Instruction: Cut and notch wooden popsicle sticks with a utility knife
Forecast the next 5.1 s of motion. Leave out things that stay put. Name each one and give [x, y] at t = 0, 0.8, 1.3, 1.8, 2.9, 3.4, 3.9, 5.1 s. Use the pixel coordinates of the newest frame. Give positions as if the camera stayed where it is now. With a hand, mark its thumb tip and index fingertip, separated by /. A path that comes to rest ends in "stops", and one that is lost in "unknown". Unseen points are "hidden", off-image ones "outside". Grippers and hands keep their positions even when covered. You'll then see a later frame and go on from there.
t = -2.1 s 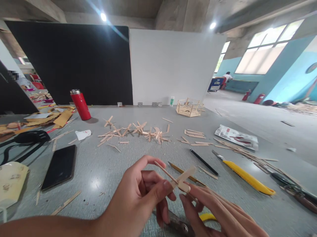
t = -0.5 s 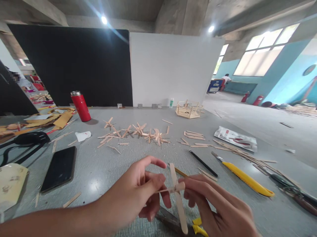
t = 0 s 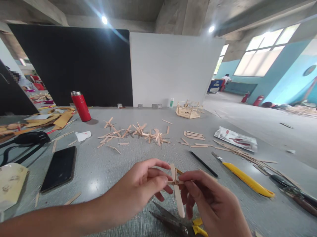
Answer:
interlocked popsicle stick star: [176, 185] [174, 189] [172, 187] [175, 191] [173, 198] [180, 195] [180, 197] [169, 173]
left hand: [170, 176]/[173, 170] [190, 204]/[187, 203] [183, 195]/[179, 200] [187, 205]/[181, 208] [187, 203]/[186, 194] [183, 195]/[193, 185] [191, 206]/[203, 197] [171, 173]/[169, 172]
right hand: [186, 179]/[179, 184] [186, 188]/[180, 190] [186, 185]/[180, 189] [187, 187]/[183, 193] unknown

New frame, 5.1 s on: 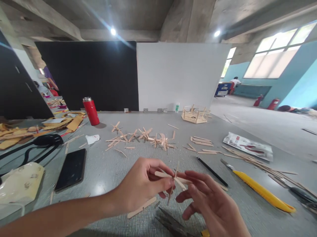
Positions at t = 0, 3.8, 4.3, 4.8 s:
black smartphone: [71, 169] [77, 156] stops
left hand: [177, 179]/[175, 178] [87, 149]/[83, 145] [83, 147]/[79, 143] [92, 137]/[81, 126]
right hand: [191, 181]/[185, 177] [192, 194]/[180, 186] unknown

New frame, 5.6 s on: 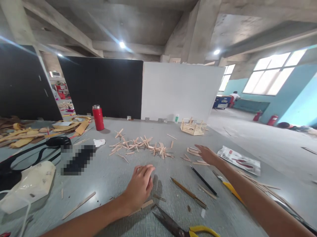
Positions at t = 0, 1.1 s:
left hand: [148, 178]/[157, 170] [156, 183]/[160, 178]
right hand: [193, 150]/[192, 145] [161, 180]/[159, 184]

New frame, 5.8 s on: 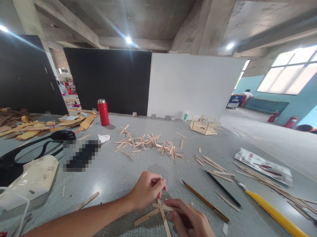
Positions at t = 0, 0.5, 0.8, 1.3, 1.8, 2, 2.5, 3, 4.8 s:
plain wooden popsicle stick: hidden hidden hidden [173, 197] [167, 178] [166, 176] [165, 178] [179, 222] [169, 231]
notched wooden popsicle stick: [164, 218] [164, 219] [164, 218] [165, 224] [165, 224] [165, 224] [165, 224] [165, 224] [166, 214]
black pen: [223, 188] [223, 188] [223, 188] [223, 188] [223, 188] [223, 188] [223, 188] [217, 181] [196, 225]
left hand: [166, 180]/[166, 194] [166, 180]/[165, 194] [166, 180]/[166, 194] [173, 196]/[160, 205] [164, 174]/[158, 192] [162, 172]/[158, 190] [162, 174]/[160, 187] [172, 208]/[170, 219] outside

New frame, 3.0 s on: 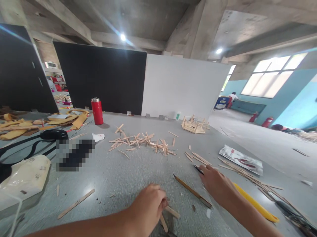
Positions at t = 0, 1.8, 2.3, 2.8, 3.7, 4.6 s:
plain wooden popsicle stick: [170, 210] [161, 218] [166, 208] [170, 200] [176, 207] [177, 211]
notched wooden popsicle stick: [163, 221] [159, 203] [159, 210] [161, 206] [164, 200] [160, 200]
black pen: [203, 173] [185, 211] [189, 207] [190, 204] [208, 207] [211, 207]
left hand: [164, 198]/[163, 208] [175, 232]/outside unknown
right hand: [198, 171]/[199, 172] [176, 221]/[177, 231] [178, 208]/[176, 216] [181, 201]/[177, 208] [188, 191]/[184, 192] [177, 200]/[190, 217]

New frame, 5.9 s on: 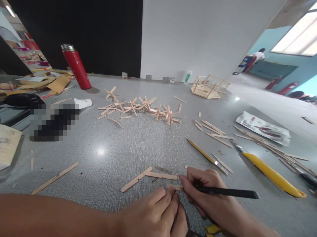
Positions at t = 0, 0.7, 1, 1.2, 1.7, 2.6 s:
plain wooden popsicle stick: [179, 188] [183, 192] [185, 187] [185, 187] [181, 184] [186, 179]
black pen: [222, 192] [231, 174] [242, 173] [237, 180] [215, 213] [247, 173]
left hand: [177, 215]/[182, 204] [184, 222]/[184, 206] [184, 235]/[188, 225] [188, 226]/[183, 195] [181, 214]/[179, 192] [187, 222]/[185, 194]
right hand: [178, 179]/[195, 197] [188, 163]/[199, 184] [196, 157]/[206, 180] [187, 166]/[201, 186] [192, 185]/[194, 192] [203, 157]/[201, 169]

